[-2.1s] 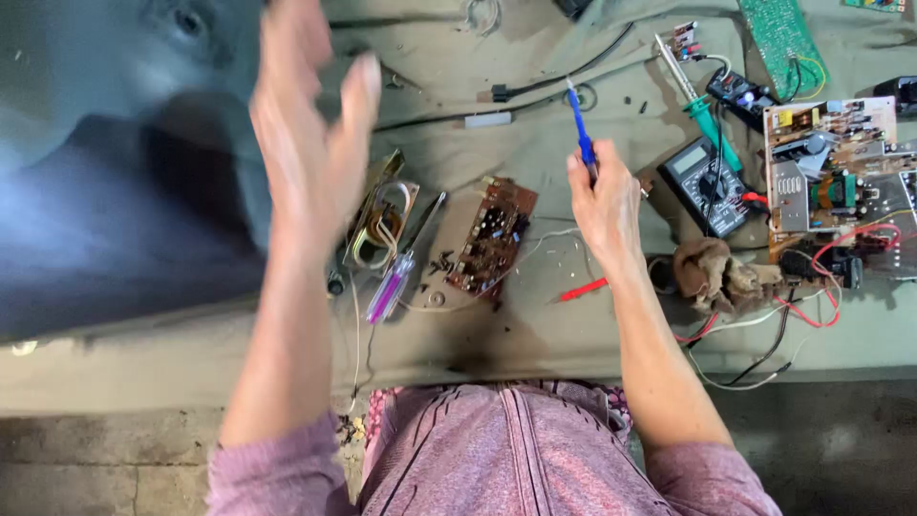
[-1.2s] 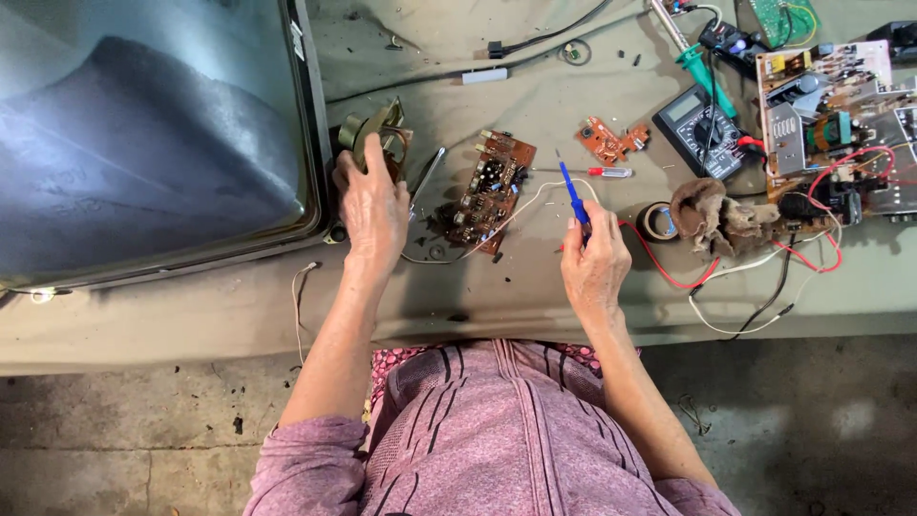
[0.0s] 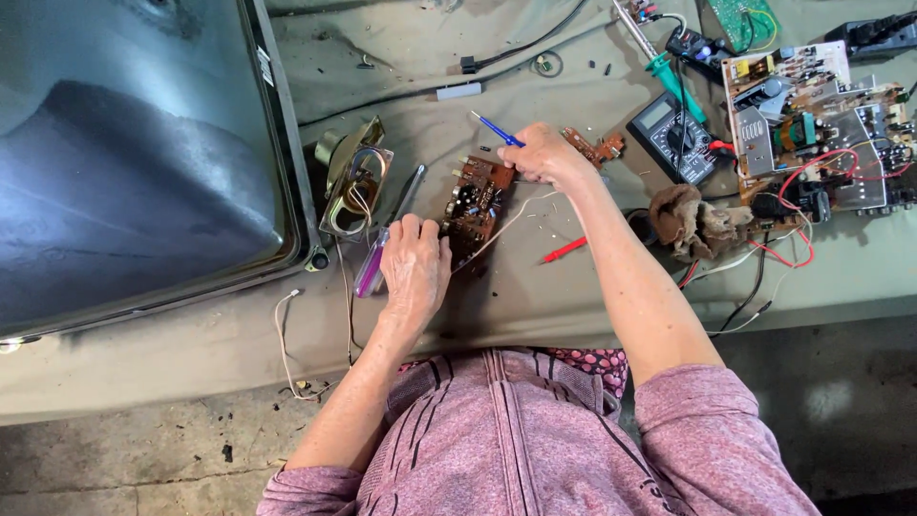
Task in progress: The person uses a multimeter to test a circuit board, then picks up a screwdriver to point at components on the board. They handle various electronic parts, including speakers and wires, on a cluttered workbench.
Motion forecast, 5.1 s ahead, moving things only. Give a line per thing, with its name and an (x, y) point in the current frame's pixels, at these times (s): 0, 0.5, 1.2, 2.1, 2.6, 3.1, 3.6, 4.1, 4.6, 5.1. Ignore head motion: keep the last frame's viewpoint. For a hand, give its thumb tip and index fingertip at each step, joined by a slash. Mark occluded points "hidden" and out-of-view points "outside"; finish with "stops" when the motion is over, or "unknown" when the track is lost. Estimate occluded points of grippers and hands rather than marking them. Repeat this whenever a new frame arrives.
blue screwdriver: (500, 132) (549, 107) (658, 83) (547, 205) (537, 229) (489, 215) (627, 147) (640, 146) stops
purple-handled screwdriver: (372, 261) (372, 261) (372, 261) (368, 265) (363, 263) (466, 237) (615, 150) (613, 123) (620, 118) (620, 179)
long brown circuit board: (477, 209) (494, 176) (574, 97) (564, 96) stops
pair of metal-framed speakers: (354, 179) (354, 179) (354, 179) (354, 179) (354, 179) (354, 179) (361, 158) stops
left hand: (442, 245)/(431, 243) (445, 189)/(437, 186) (536, 82)/(536, 80) (357, 306)/(339, 287) (362, 287)/(341, 280) (454, 271)/(455, 262) (378, 194)/(339, 141) (369, 190)/(322, 130) (368, 177)/(322, 120) (389, 178)/(343, 119)
right hand: (506, 154)/(510, 166) (539, 129)/(548, 142) (641, 105)/(630, 103) (542, 230)/(544, 225) (513, 258)/(508, 251) (455, 234)/(464, 235) (605, 169)/(621, 155) (582, 210)/(570, 168) (593, 166)/(592, 171) (635, 152)/(650, 140)

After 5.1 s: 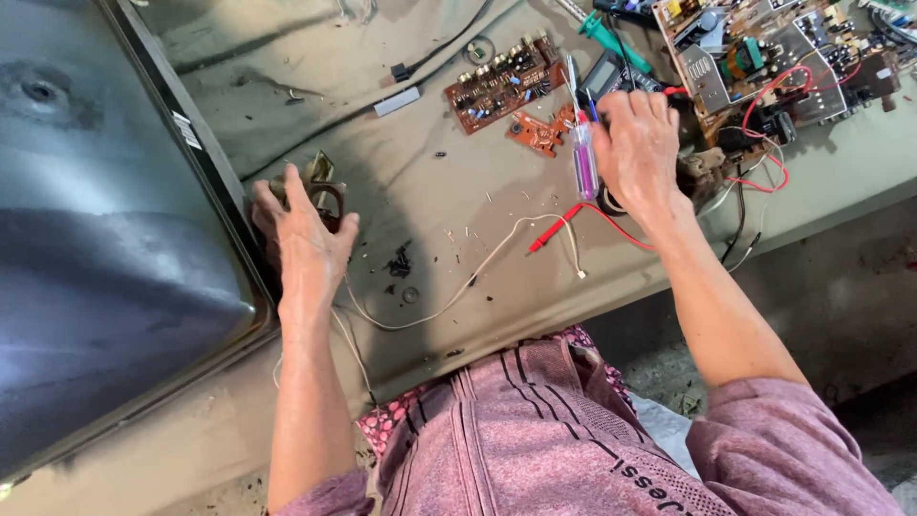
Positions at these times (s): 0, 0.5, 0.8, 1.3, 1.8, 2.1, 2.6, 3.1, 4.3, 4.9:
blue screwdriver: (590, 110) (606, 137) stops
pair of metal-framed speakers: (318, 196) (317, 190) (322, 200) (328, 206) (345, 198) (347, 198) (340, 205) stops
red multimeter probe: (553, 231) (549, 206) (578, 172) (539, 192) (541, 181) (544, 162) (476, 212) (489, 272) (534, 259) (532, 267)
left hand: (352, 217)/(287, 169) (335, 201)/(293, 172) (315, 210)/(280, 168) (316, 201)/(284, 173) (323, 184)/(303, 157) (344, 186)/(313, 152) (490, 197)/(509, 197) (498, 258)/(522, 270) (553, 265)/(558, 264) (551, 266)/(560, 267)
right hand: (593, 127)/(605, 111) (578, 219)/(582, 216) (602, 194)/(608, 187) (569, 207)/(570, 198) (568, 198)/(561, 189) (576, 178)/(563, 165) (533, 239)/(525, 225) (844, 145)/(819, 150) (820, 64)/(831, 70) (818, 62)/(831, 74)

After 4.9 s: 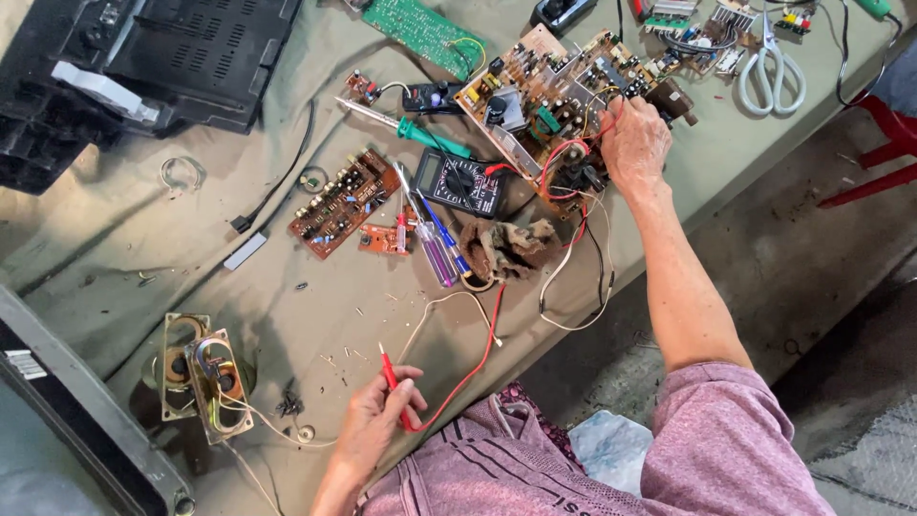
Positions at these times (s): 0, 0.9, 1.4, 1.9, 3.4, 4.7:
red multimeter probe: (396, 387) (323, 402) (394, 400) (357, 407) (339, 421) (350, 492)
large circuit board with heatsinks: (565, 112) (686, 61) (479, 58) (235, 32) (161, 241) (161, 241)
crumpled brown rag: (507, 248) (507, 248) (507, 248) (507, 248) (507, 248) (514, 201)
left hand: (408, 384)/(421, 379) (338, 404)/(366, 384) (405, 395)/(420, 389) (368, 398)/(385, 395) (358, 428)/(372, 410) (369, 505)/(387, 488)
right hand: (605, 114)/(619, 122) (783, 5)/(799, 18) outside outside/(327, 5) (259, 210)/(263, 209) (514, 267)/(518, 217)

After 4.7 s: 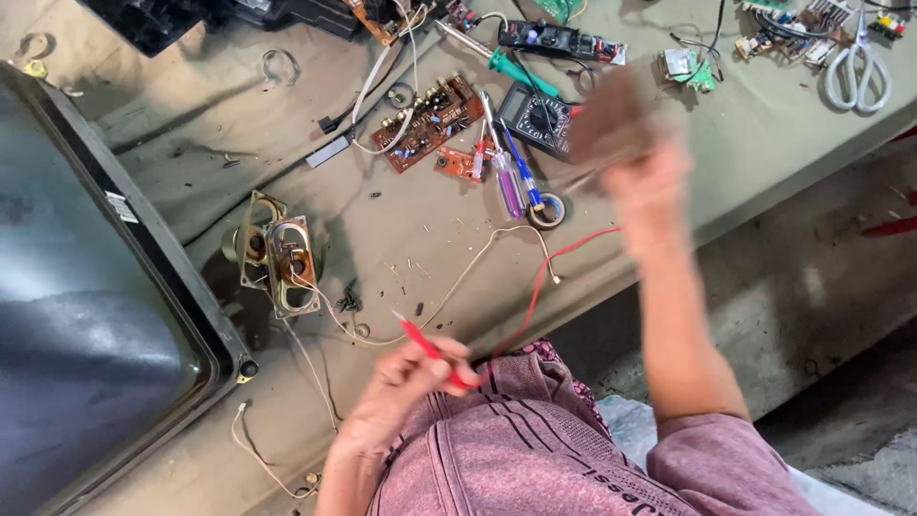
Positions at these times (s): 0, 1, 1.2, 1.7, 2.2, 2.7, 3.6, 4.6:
red multimeter probe: (431, 351) (400, 321) (382, 317) (367, 311) (309, 305) (253, 322) (293, 319) (302, 322)
crumpled brown rag: (613, 122) (405, 269) stops
thin black cable: (715, 36) (637, 119) (644, 119) (742, 83) (700, 132) (711, 138) stops
left hand: (449, 365)/(466, 354) (412, 336)/(429, 321) (394, 335)/(415, 317) (380, 327)/(399, 308) (323, 321)/(341, 299) (278, 335)/(290, 310) (310, 332)/(327, 311) (316, 334)/(336, 313)
right hand: (608, 179)/(624, 127) (574, 174)/(586, 156) (580, 162)/(586, 161) (819, 19)/(814, 23) (727, 135)/(722, 125) (636, 202)/(631, 203) (546, 111)/(550, 121) (537, 131)/(560, 142)

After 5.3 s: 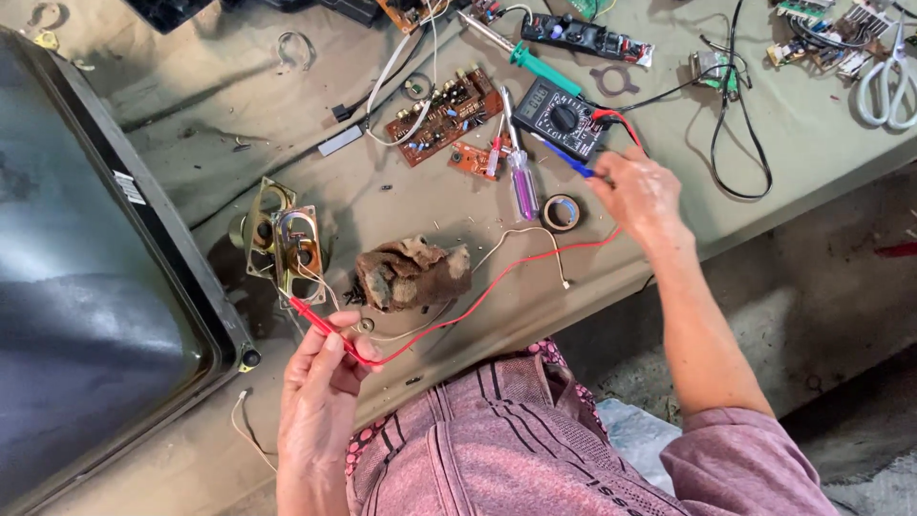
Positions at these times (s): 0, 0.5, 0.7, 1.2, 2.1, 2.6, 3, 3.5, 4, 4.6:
blue screwdriver: (576, 165) (567, 187) stops
red multimeter probe: (321, 325) (325, 326) (307, 327) (277, 323) (365, 263) (401, 272) (376, 243) (310, 230) (435, 324) (236, 210)
black multimeter probe: hidden hidden hidden hidden (373, 247) (351, 226) (347, 219) (360, 239) (412, 275) (806, 158)
left hand: (336, 340)/(354, 317) (341, 340)/(357, 319) (327, 340)/(341, 320) (288, 341)/(311, 313) (373, 261)/(395, 263) (412, 268)/(430, 264) (388, 245)/(413, 249) (325, 227)/(354, 228) (438, 352)/(454, 365) (292, 228)/(310, 212)
right hand: (589, 182)/(600, 177) (669, 216)/(682, 227) (645, 267)/(660, 267) (693, 298)/(693, 293) (489, 312)/(473, 301) (538, 297)/(527, 294) (549, 285)/(537, 276) (510, 315)/(503, 318) (433, 273)/(406, 295) (818, 185)/(783, 155)

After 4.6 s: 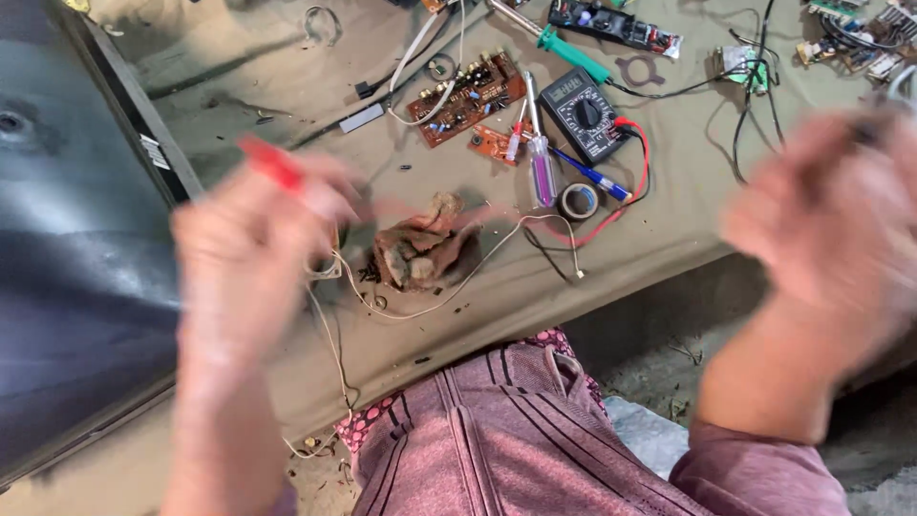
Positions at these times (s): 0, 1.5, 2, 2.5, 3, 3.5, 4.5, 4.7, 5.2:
red multimeter probe: (279, 169) (416, 244) (262, 251) (230, 202) (406, 157) (434, 142) (433, 135) (426, 132) (397, 102)
black multimeter probe: (865, 133) (571, 69) (559, 82) (550, 91) (544, 97) (508, 106) (475, 118) (520, 88) (503, 19)
left hand: (331, 191)/(350, 176) (430, 234)/(436, 209) (257, 245)/(283, 227) (249, 208)/(238, 176) (411, 180)/(411, 159) (429, 161)/(429, 156) (426, 153)/(425, 149) (419, 151)/(419, 150) (400, 122)/(408, 127)
right hand: (867, 169)/(832, 138) (582, 39)/(566, 56) unknown

